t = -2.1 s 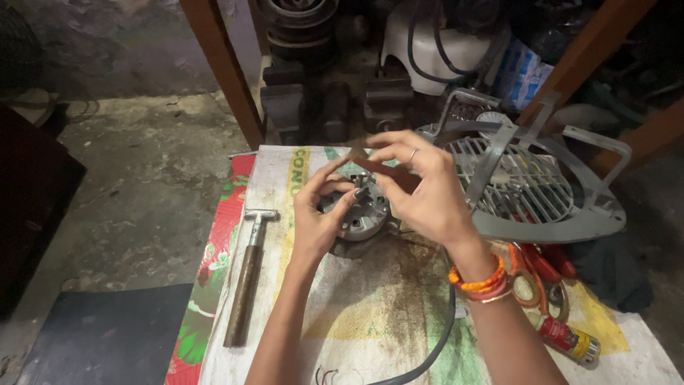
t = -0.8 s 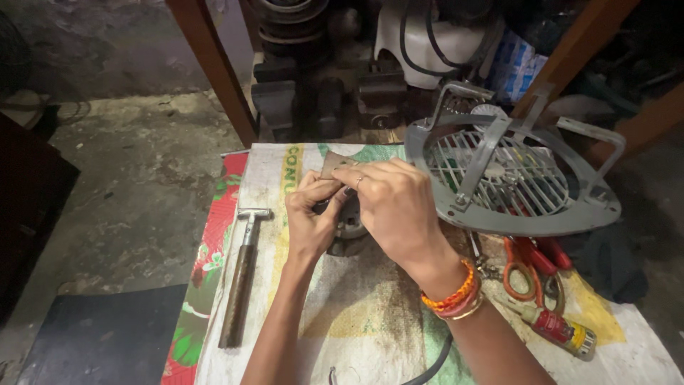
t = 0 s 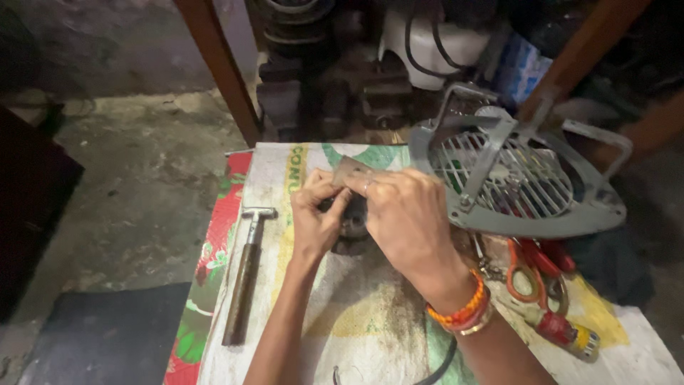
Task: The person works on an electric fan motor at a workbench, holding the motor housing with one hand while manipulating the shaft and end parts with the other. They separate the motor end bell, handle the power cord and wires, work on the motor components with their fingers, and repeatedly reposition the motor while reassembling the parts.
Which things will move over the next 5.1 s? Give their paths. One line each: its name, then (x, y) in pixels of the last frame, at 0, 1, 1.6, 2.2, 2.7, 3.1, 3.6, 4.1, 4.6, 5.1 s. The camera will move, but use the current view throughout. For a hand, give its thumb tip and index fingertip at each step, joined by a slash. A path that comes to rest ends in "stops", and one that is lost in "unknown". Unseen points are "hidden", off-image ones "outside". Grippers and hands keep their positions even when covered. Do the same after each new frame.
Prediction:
grey fan motor with black power cord: (348, 219) (352, 216) (350, 204) (353, 203) (355, 209) (357, 209) (353, 210) stops
brown piece of sandpaper: (354, 174) (350, 168) (351, 154) (356, 158) (359, 161) (361, 164) (360, 166) (360, 175) (362, 173) (361, 165)
left hand: (349, 191)/(352, 180) (349, 192)/(350, 179) (362, 171)/(351, 171) (363, 172)/(353, 175) (366, 181)/(356, 181) (368, 182)/(358, 183) (368, 186)/(360, 181) stops
right hand: (378, 190)/(351, 176) (365, 183)/(348, 172) (354, 166)/(344, 158) (362, 174)/(352, 159) (370, 184)/(358, 167) (365, 184)/(356, 167) (365, 188)/(353, 166) (359, 192)/(352, 169) (359, 188)/(351, 165) (361, 192)/(353, 173)

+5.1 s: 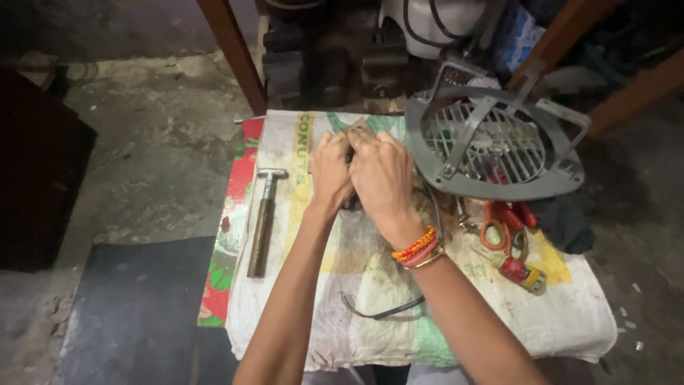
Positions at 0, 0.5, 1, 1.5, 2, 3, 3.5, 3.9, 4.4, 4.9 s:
brown piece of sandpaper: (359, 132) (361, 137) (364, 146) (361, 136) (358, 142) (366, 150) (374, 145) (377, 146) (376, 151) (380, 166)
left hand: (362, 151)/(356, 148) (360, 151)/(353, 150) (358, 152)/(353, 154) (357, 152)/(353, 150) (355, 152)/(351, 148) (356, 148)/(358, 140) (378, 181)/(339, 133) (370, 176)/(346, 134) stops
right hand: (359, 157)/(352, 139) (363, 158)/(352, 136) (367, 160)/(355, 138) (360, 159)/(352, 140) (356, 157)/(349, 137) (382, 173)/(362, 151) (386, 160)/(367, 144) (389, 164)/(366, 148) (391, 163)/(365, 149) (392, 180)/(367, 163)

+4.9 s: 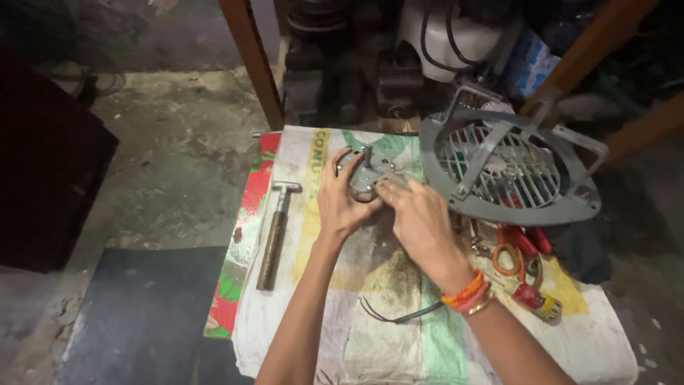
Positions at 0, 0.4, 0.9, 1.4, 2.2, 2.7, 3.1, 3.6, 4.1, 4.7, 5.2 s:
brown piece of sandpaper: (391, 184) (392, 180) (393, 175) (411, 166) (399, 155) (387, 166) (387, 158) stops
right hand: (403, 199)/(379, 181) (399, 204)/(383, 179) (399, 195)/(383, 173) (421, 182)/(406, 164) (411, 177)/(395, 152) (397, 178)/(381, 159) (392, 181)/(384, 164) (399, 176)/(384, 154) (402, 177)/(387, 160) (397, 174)/(381, 155) (395, 173)/(381, 155)

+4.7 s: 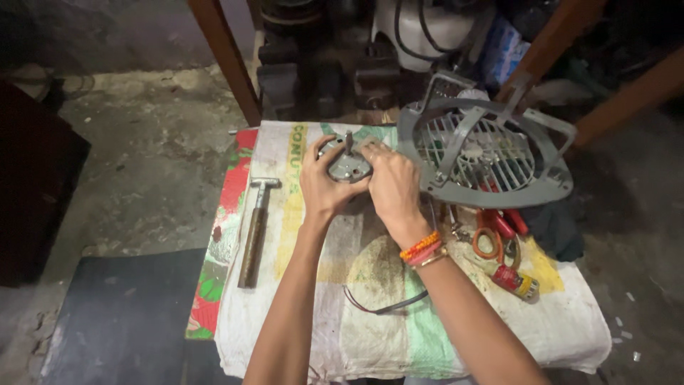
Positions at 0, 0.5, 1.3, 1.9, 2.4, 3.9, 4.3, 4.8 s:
brown piece of sandpaper: (369, 147) (370, 150) (383, 156) (375, 166) (359, 166) stops
left hand: (369, 177)/(344, 145) (366, 179)/(344, 143) (362, 183)/(347, 145) (370, 189)/(330, 135) (363, 176)/(340, 134) stops
right hand: (379, 166)/(362, 148) (377, 165)/(362, 148) (392, 160)/(377, 144) (387, 194)/(372, 179) (373, 186)/(355, 168) (370, 190)/(357, 172) (376, 188)/(358, 171) (370, 189)/(357, 171)

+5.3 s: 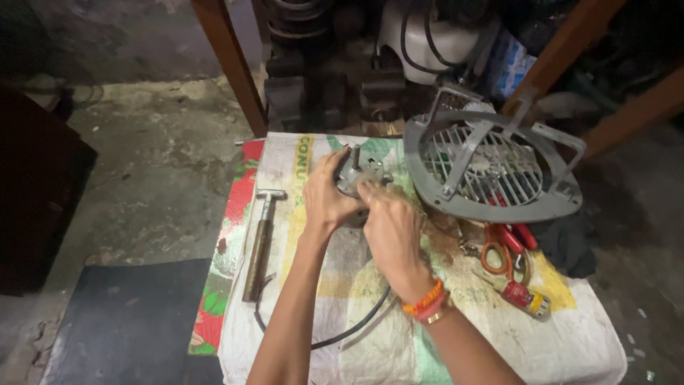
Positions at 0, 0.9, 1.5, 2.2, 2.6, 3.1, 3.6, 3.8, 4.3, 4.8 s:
brown piece of sandpaper: (367, 181) (362, 155) (357, 159) (362, 149) (360, 158) (359, 150) (362, 149) (361, 160) stops
right hand: (381, 199)/(366, 182) (360, 172)/(353, 162) (362, 165)/(367, 164) (362, 151)/(371, 133) (355, 156)/(363, 136) (359, 151)/(366, 126) (362, 154)/(369, 128) (359, 157)/(365, 128) (357, 151)/(367, 118) (363, 157)/(364, 120)

